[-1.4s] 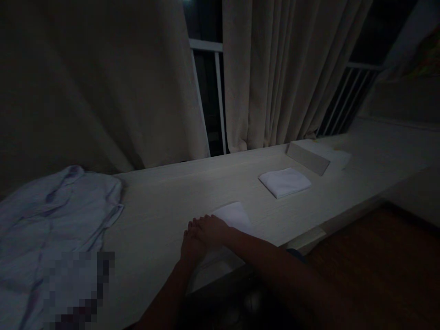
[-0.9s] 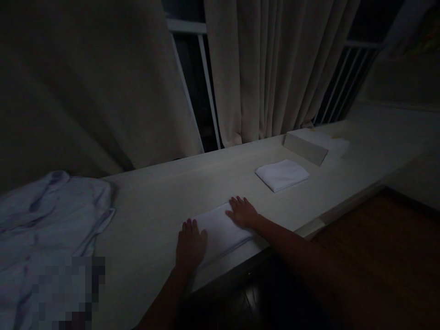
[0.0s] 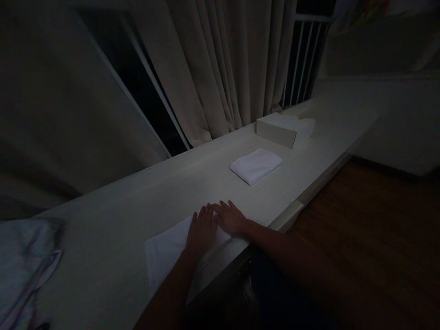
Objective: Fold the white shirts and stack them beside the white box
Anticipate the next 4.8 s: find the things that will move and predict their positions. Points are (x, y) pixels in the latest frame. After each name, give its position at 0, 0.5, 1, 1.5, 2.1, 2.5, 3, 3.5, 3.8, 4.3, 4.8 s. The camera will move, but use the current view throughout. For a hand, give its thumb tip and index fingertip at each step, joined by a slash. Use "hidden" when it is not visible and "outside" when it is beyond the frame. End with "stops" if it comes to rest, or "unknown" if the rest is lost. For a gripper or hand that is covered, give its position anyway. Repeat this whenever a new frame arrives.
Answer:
left hand: (215, 220)/(215, 208) (216, 222)/(214, 208) (217, 222)/(215, 208) (222, 225)/(213, 207) (219, 224)/(216, 207) (218, 224)/(216, 208) (218, 224)/(216, 208) (219, 223)/(216, 208) (203, 235)/(197, 216) (178, 278)/(175, 253) (183, 279)/(174, 253)
right hand: (215, 216)/(211, 205) (224, 226)/(219, 216) (230, 242)/(234, 234) (229, 239)/(231, 233) (227, 232)/(228, 228) (225, 234)/(222, 219) (226, 236)/(225, 230) (230, 246)/(227, 245) (232, 247)/(229, 246) (223, 246)/(224, 242) (196, 266)/(200, 248)

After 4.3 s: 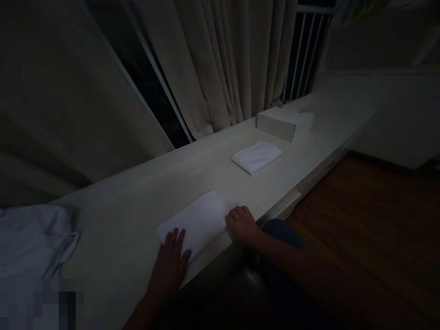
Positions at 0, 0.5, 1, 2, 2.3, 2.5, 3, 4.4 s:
right hand: (227, 226)/(227, 223) (202, 242)/(205, 228) (239, 223)/(235, 211) (233, 218)/(231, 213) (234, 219)/(227, 210) (235, 221)/(228, 210) (239, 220)/(235, 212) (219, 235)/(217, 211)

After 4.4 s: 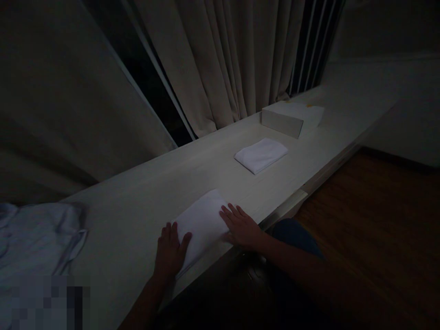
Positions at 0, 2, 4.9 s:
folded white shirt: (199, 227) (206, 249) (199, 263)
left hand: (190, 234)/(176, 223) (186, 300)/(185, 286) unknown
right hand: (221, 237)/(220, 212) (233, 226)/(233, 224) (242, 233)/(242, 230)

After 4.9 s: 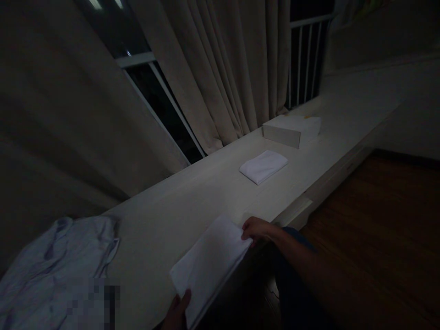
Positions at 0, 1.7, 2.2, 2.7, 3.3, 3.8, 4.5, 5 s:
folded white shirt: (209, 267) (261, 163) stops
right hand: (245, 239)/(245, 236) (284, 149)/(286, 152) (283, 155)/(287, 157) (287, 155)/(287, 156) (243, 210)/(240, 207) (242, 204)/(243, 201) (252, 181)/(259, 172) (256, 180)/(256, 173)

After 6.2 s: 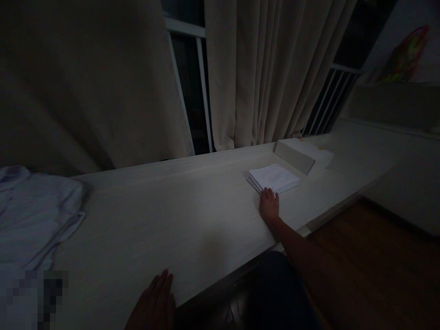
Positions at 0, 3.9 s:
white long-sleeved collared shirt: (31, 234) (160, 314)
left hand: (171, 301)/(173, 277) outside/(261, 318)
right hand: (265, 199)/(262, 192) (193, 272)/(195, 256)

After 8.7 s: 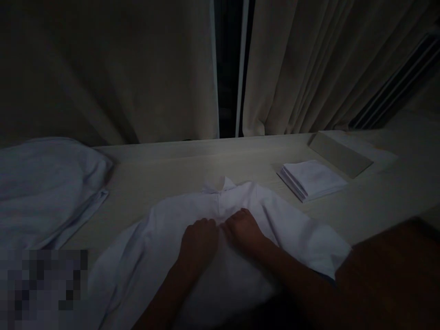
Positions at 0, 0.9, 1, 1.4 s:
white long-sleeved collared shirt: (223, 261) (220, 266) (220, 268) (222, 270)
left hand: (218, 229)/(214, 233) (214, 229)/(215, 220) (213, 229)/(213, 225) (207, 220)/(208, 211)
right hand: (222, 227)/(225, 227) (227, 213)/(227, 208) (229, 209)/(231, 206) (241, 206)/(241, 195)

